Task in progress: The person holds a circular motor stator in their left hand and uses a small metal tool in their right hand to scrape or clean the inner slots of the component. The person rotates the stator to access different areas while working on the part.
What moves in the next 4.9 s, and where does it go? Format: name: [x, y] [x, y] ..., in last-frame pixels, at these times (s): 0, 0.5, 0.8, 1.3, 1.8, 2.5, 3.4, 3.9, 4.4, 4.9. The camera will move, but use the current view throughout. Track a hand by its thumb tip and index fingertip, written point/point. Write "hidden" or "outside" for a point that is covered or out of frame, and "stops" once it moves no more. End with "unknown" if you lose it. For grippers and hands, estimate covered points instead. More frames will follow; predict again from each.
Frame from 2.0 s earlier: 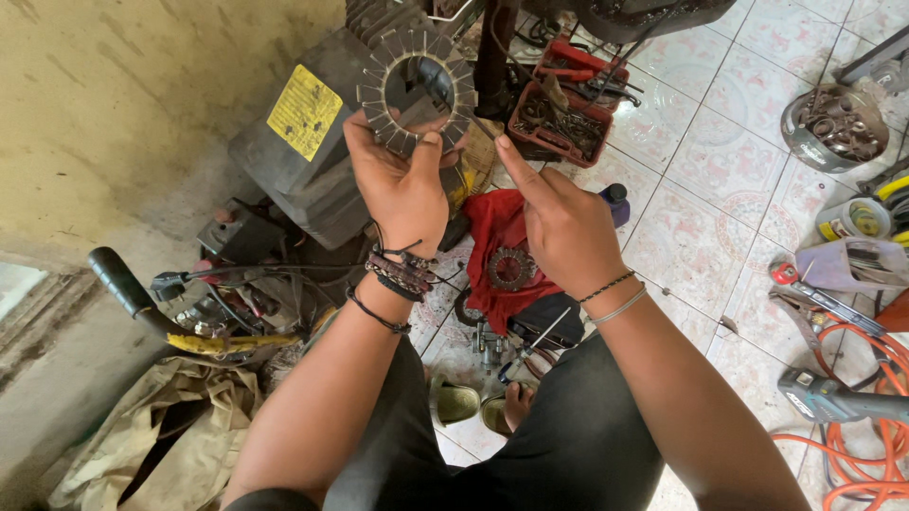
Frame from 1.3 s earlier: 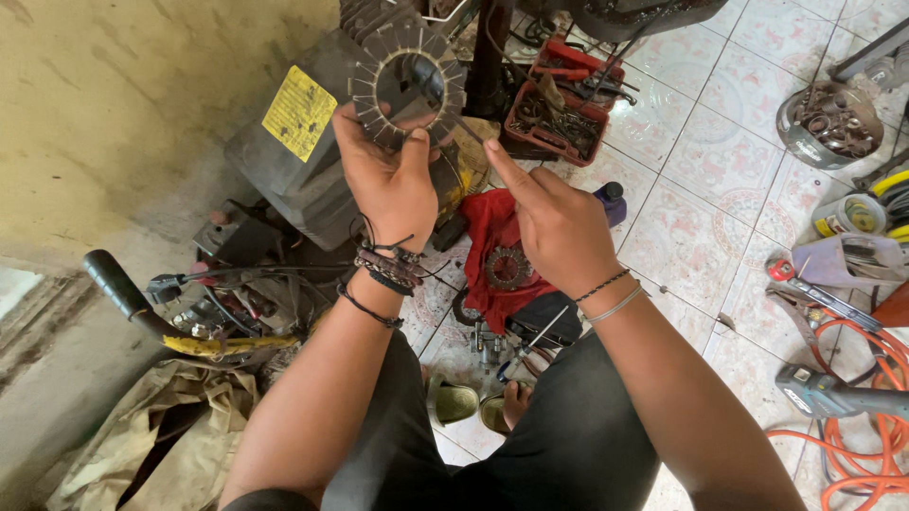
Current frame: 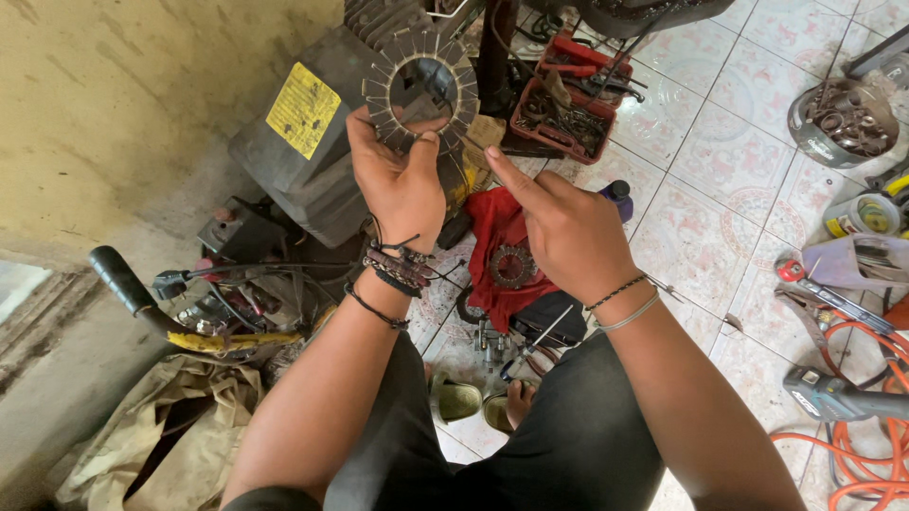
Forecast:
slotted metal ring (stator or clutch disc): [422, 95] [416, 91] [397, 88] [394, 88] [404, 90] [415, 97] [426, 102] [421, 103] [407, 100] [396, 95]
left hand: [416, 131]/[401, 110] [412, 129]/[397, 105] [396, 128]/[379, 107] [394, 126]/[374, 102] [405, 128]/[389, 106] [411, 131]/[397, 112] [414, 138]/[404, 114] [408, 139]/[397, 111] [395, 136]/[383, 108] [391, 135]/[376, 106]

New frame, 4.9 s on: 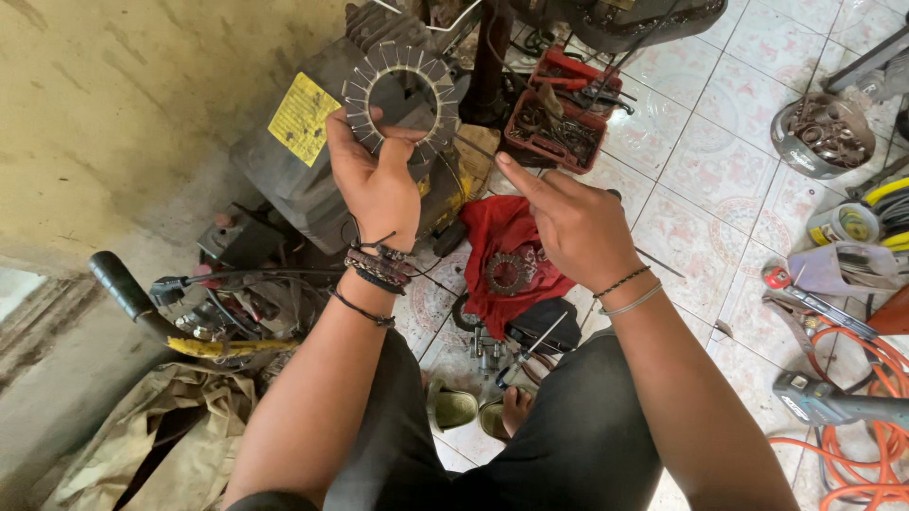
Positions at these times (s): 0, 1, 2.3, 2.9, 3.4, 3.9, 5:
slotted metal ring (stator or clutch disc): [401, 104] [413, 104] [433, 112] [438, 115] [482, 128] [508, 139] [504, 139]
thin dark hacksaw blade: [486, 153] [492, 147] [522, 132] [537, 163] [553, 173] [569, 169] [580, 180]
left hand: [395, 143]/[381, 114] [420, 137]/[365, 110] [438, 145]/[376, 117] [442, 151]/[387, 117] [488, 162]/[466, 124] [503, 176]/[461, 128] [520, 173]/[521, 166]
right hand: [547, 196]/[501, 163] [545, 197]/[506, 155] [557, 187]/[534, 129] [548, 185]/[536, 135] [534, 170]/[519, 158] [552, 169]/[536, 178] [549, 169]/[544, 177]

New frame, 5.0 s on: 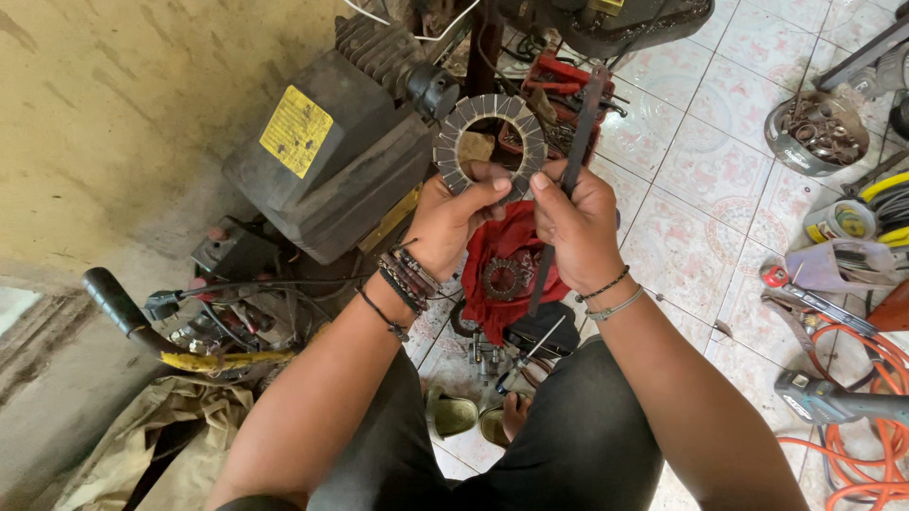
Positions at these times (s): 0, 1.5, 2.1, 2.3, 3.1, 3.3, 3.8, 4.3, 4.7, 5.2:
slotted metal ring (stator or clutch disc): [490, 149] [443, 141] [436, 140] [444, 143] [437, 138] [445, 142] stops
thin dark hacksaw blade: [567, 187] [508, 191] stops
left hand: [507, 182]/[508, 174] [480, 171]/[469, 168] [472, 163]/[465, 168] [479, 169]/[473, 171] [470, 162]/[468, 167] [477, 169]/[471, 171] [483, 174]/[479, 174] [475, 167]/[472, 168] [480, 162]/[468, 166] [489, 170]/[481, 172]
right hand: [536, 177]/[531, 185] [524, 189]/[490, 215] [526, 195]/[497, 219] [526, 193]/[497, 218] [525, 193]/[504, 226] [526, 191]/[498, 218] [522, 189]/[509, 233] [523, 193]/[507, 229] [525, 189]/[508, 233] [521, 188]/[515, 236]

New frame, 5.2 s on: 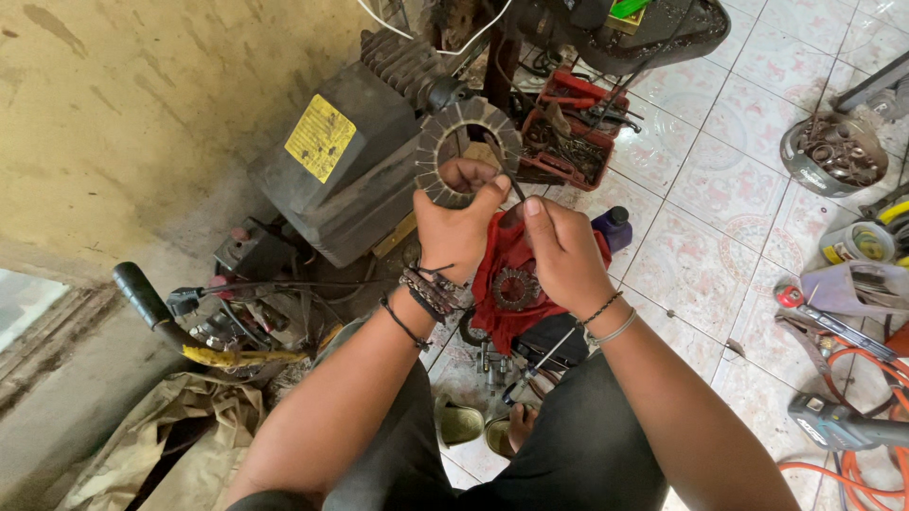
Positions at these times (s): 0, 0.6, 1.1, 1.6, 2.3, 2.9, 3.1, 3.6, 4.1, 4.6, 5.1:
slotted metal ring (stator or clutch disc): [467, 153] [445, 143] [454, 143] [462, 150] [465, 151] [473, 156] [470, 152] [432, 136] [435, 139] [437, 143] [448, 152]
thin dark hacksaw blade: [521, 196] [527, 195] [521, 196] [523, 198] [524, 198] [529, 198] [525, 198] [528, 191] [526, 203] [498, 174] [500, 175]
left hand: [507, 179]/[499, 181] [478, 165]/[473, 166] [484, 169]/[480, 169] [498, 170]/[482, 177] [497, 175]/[492, 177] [505, 184]/[497, 184] [502, 181]/[495, 182] [469, 158]/[466, 161] [474, 160]/[465, 155] [475, 165]/[467, 169] [488, 173]/[479, 177]
right hand: [538, 198]/[530, 245] [547, 200]/[519, 230] [538, 201]/[506, 223] [543, 204]/[515, 227] [542, 202]/[517, 230] [547, 199]/[525, 239] [543, 201]/[526, 242] [546, 205]/[516, 199] [538, 220]/[523, 174] [532, 222]/[508, 183] [528, 216]/[502, 181]

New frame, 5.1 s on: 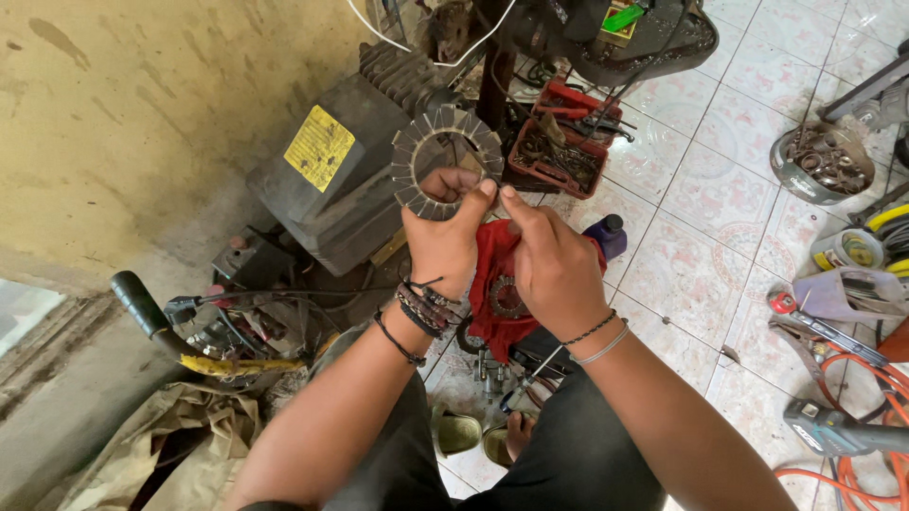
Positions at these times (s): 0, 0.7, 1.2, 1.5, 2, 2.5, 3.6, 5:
slotted metal ring (stator or clutch disc): [446, 163] [423, 153] [437, 158] [432, 157] [427, 157] [442, 163] [427, 158] [425, 154]
left hand: [485, 184]/[476, 188] [465, 173]/[456, 172] [472, 183]/[467, 183] [468, 184]/[463, 184] [461, 173]/[452, 178] [476, 188]/[470, 187] [463, 180]/[459, 182] [467, 177]/[431, 169]

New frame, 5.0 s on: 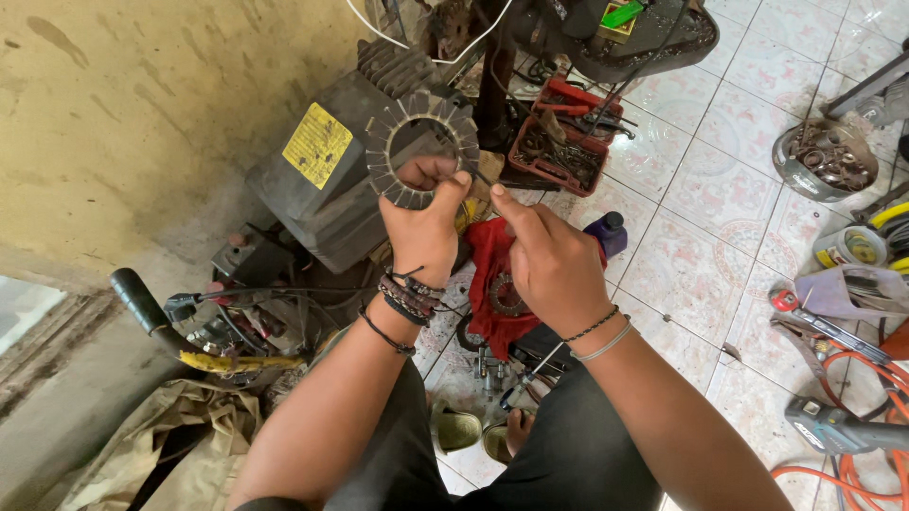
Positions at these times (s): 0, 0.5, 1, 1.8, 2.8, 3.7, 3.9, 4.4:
thin dark hacksaw blade: [487, 182] [491, 184] [486, 183] [539, 200] [515, 178] [510, 193] [508, 194] [502, 183]
left hand: [464, 173]/[428, 165] [476, 181]/[467, 177] [459, 167]/[453, 164] [436, 164]/[433, 185] [438, 159]/[441, 198] [460, 165]/[458, 160] [457, 166]/[455, 159] [466, 173]/[465, 168]
right hand: [527, 225]/[494, 195] [527, 225]/[498, 194] [526, 227]/[495, 195] [547, 211]/[528, 175] [548, 215]/[521, 179] [537, 221]/[510, 187] stops

